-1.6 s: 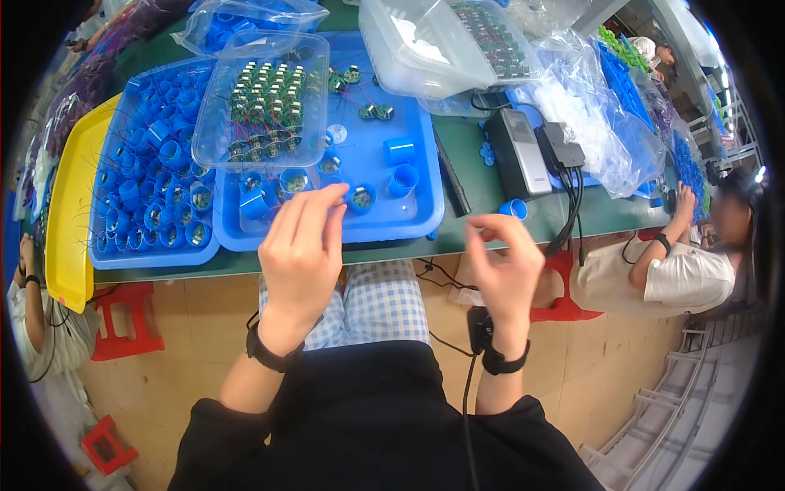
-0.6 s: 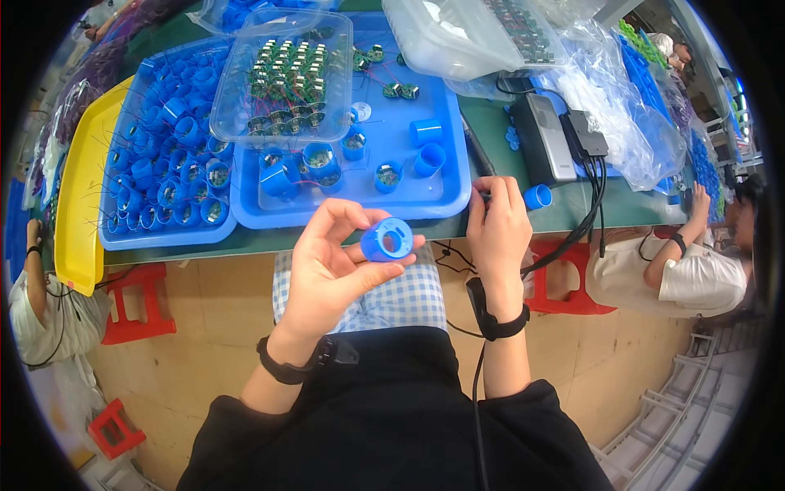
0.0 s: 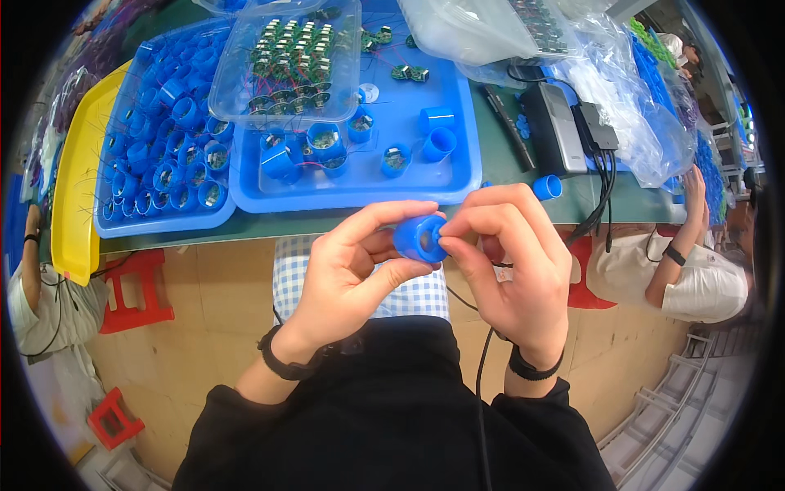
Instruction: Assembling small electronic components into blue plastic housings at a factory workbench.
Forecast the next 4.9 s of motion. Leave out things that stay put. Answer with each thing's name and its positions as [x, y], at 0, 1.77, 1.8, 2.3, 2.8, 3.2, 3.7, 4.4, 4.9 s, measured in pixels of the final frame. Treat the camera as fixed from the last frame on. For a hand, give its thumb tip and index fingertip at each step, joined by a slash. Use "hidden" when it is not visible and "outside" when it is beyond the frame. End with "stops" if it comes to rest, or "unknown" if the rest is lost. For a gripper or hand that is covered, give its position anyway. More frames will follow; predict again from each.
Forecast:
blue plastic housing: [420, 239] [410, 284] [411, 283] [408, 281] [402, 270] [408, 265] [436, 238] [472, 230] [437, 178]
small blue button cap: [438, 236] hidden hidden hidden [407, 264] hidden hidden hidden [441, 176]
left hand: [423, 262]/[430, 205] [430, 317]/[424, 254] [430, 317]/[424, 254] [426, 316]/[424, 253] [426, 309]/[411, 241] [418, 289]/[420, 238] [441, 261]/[450, 214] [462, 259]/[468, 220] [433, 198]/[436, 168]
right hand: [451, 237]/[460, 231] [417, 270]/[385, 243] [416, 269]/[385, 242] [415, 271]/[382, 237] [414, 257]/[383, 224] [409, 254]/[386, 223] [442, 228]/[425, 192] [474, 230]/[456, 200] [458, 194]/[461, 158]

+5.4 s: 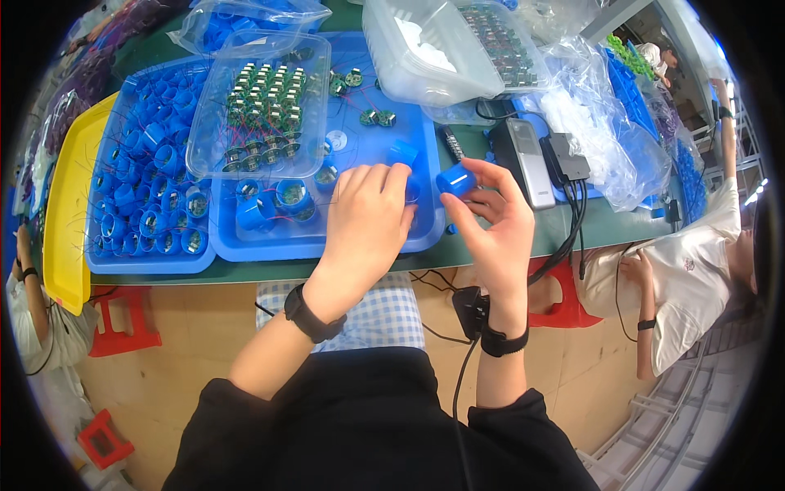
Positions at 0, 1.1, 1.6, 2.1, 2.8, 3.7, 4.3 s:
blue plastic housing: [455, 180] [407, 178] [398, 163] stops
blue plastic housing: [410, 189] [373, 245] [395, 232] [396, 213] [393, 206] stops
small blue button cap: [454, 228] [454, 228] [454, 228] [454, 228] hidden [406, 197] [394, 204]
left hand: [405, 208]/[408, 170] [382, 255]/[369, 231] [396, 251]/[400, 209] [395, 228]/[396, 195] [401, 221]/[391, 185] [395, 219]/[388, 189] [399, 222]/[387, 191]
right hand: [448, 198]/[466, 163] [417, 191]/[421, 184] [463, 162]/[466, 152] [462, 227]/[466, 224] [461, 225]/[466, 222] [412, 207]/[412, 200] [472, 163]/[482, 157]

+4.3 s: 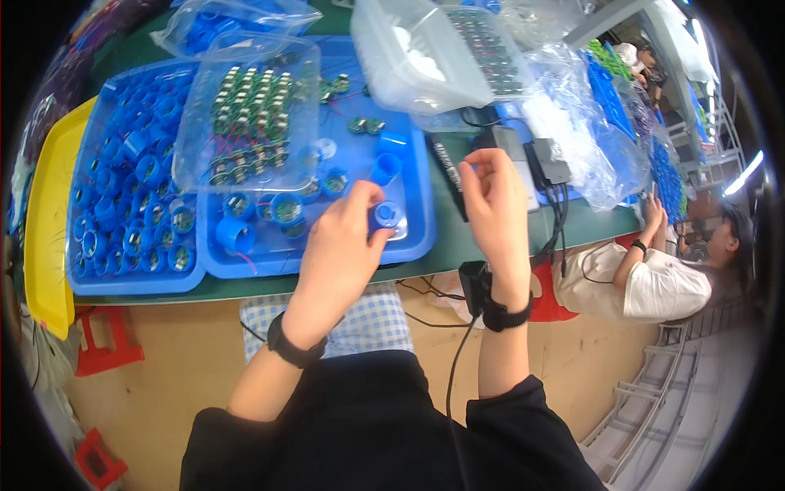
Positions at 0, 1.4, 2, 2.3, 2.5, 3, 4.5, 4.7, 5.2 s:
black marker pen: [446, 168] [432, 195] [425, 222] [428, 218] [428, 206] [437, 208] [447, 201] [472, 188] [434, 185]
right hand: [460, 171]/[470, 165] [440, 153]/[445, 203] [393, 222]/[403, 213] [396, 222]/[407, 216] [391, 220]/[403, 217] [400, 218]/[410, 212] [407, 199]/[423, 191] [458, 136]/[462, 180] [414, 146]/[407, 186]

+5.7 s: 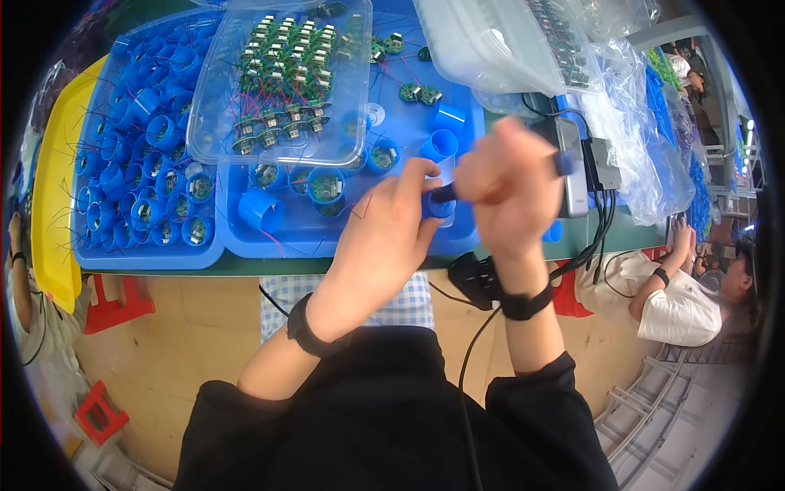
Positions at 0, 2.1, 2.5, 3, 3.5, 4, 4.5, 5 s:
blue plastic housing: [438, 201] hidden [414, 141] stops
blue plastic housing: [383, 155] [513, 209] [454, 223] [425, 191] [426, 207] [432, 204] [430, 204] [425, 198]
black marker pen: [503, 179] [563, 227] [509, 236] [531, 141] [537, 154] [528, 173] [515, 176] [511, 182]
left hand: [431, 218]/[431, 175] [438, 187]/[423, 136] [458, 237]/[459, 195] [431, 199]/[426, 167] [438, 213]/[438, 181] [440, 215]/[442, 182] [438, 215]/[430, 184] [428, 204]/[422, 175]
right hand: [510, 139]/[497, 187] [525, 210]/[515, 168] [487, 204]/[474, 191] [533, 155]/[536, 158] [523, 159]/[530, 161] [512, 180]/[515, 185] [494, 185]/[504, 183] [505, 186]/[515, 178]

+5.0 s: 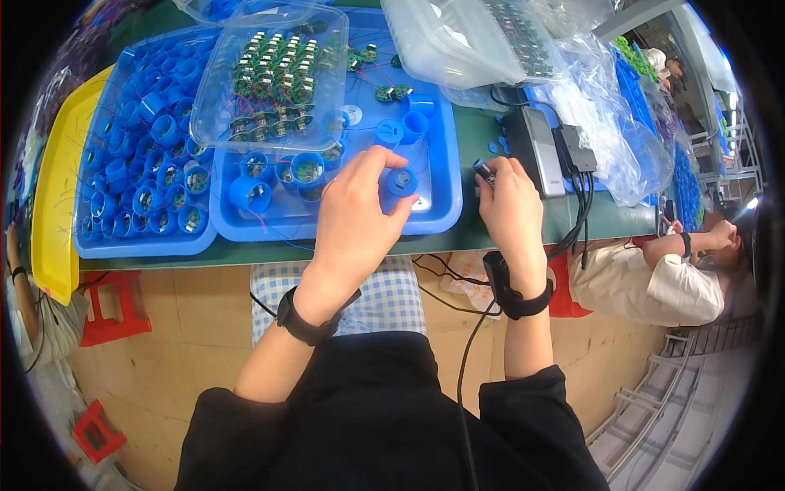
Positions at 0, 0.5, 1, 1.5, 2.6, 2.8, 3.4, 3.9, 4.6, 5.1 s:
blue plastic housing: [400, 183] [410, 184] [410, 188] [415, 189] [406, 191] [405, 194] [399, 195] [399, 194] [394, 179] [388, 172]
black marker pen: [486, 173] [452, 171] [455, 177] [460, 177] [481, 168] [476, 169] [464, 196] [460, 180] [476, 119] [478, 141]
left hand: [405, 192]/[397, 164] [407, 203]/[398, 148] [409, 211]/[407, 152] [422, 214]/[414, 159] [409, 208]/[412, 164] [404, 211]/[406, 169] [391, 205]/[400, 172] [389, 205]/[400, 171] [399, 191]/[390, 174] [391, 182]/[379, 169]
right hand: [481, 178]/[490, 169] [426, 184]/[435, 163] [428, 190]/[436, 167] [430, 191]/[433, 174] [495, 107]/[495, 174] [472, 121]/[464, 171] [413, 160]/[410, 188] [412, 154]/[415, 189] [475, 129]/[489, 124] [459, 134]/[470, 123]

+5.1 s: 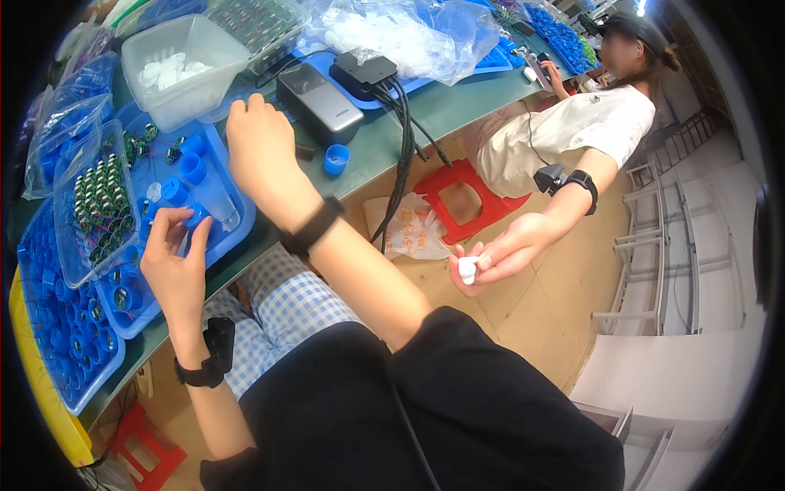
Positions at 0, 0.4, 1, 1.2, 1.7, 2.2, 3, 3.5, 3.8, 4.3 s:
blue plastic housing: [194, 216] [189, 217] [197, 213] [187, 226] [202, 225] [202, 217] [206, 219] [212, 221] [206, 224] [188, 193]
black marker pen: [253, 134] [257, 152] [257, 152] [257, 152] [257, 152] [257, 152] [257, 152] [257, 152] [257, 152] hidden
small white piece: [467, 269] [467, 269] [462, 275] [446, 268] hidden hidden hidden hidden hidden hidden
left hand: [201, 222]/[187, 219] [197, 223]/[183, 218] [207, 221]/[193, 216] [199, 232]/[183, 226] [221, 221]/[202, 217] [218, 222]/[198, 216] [220, 227]/[202, 217] [223, 226]/[206, 213] [224, 234]/[205, 227] [206, 231]/[169, 213]
right hand: [237, 140]/[240, 125] [449, 291]/[427, 257] [472, 279]/[459, 260] [457, 273]/[447, 258] unknown

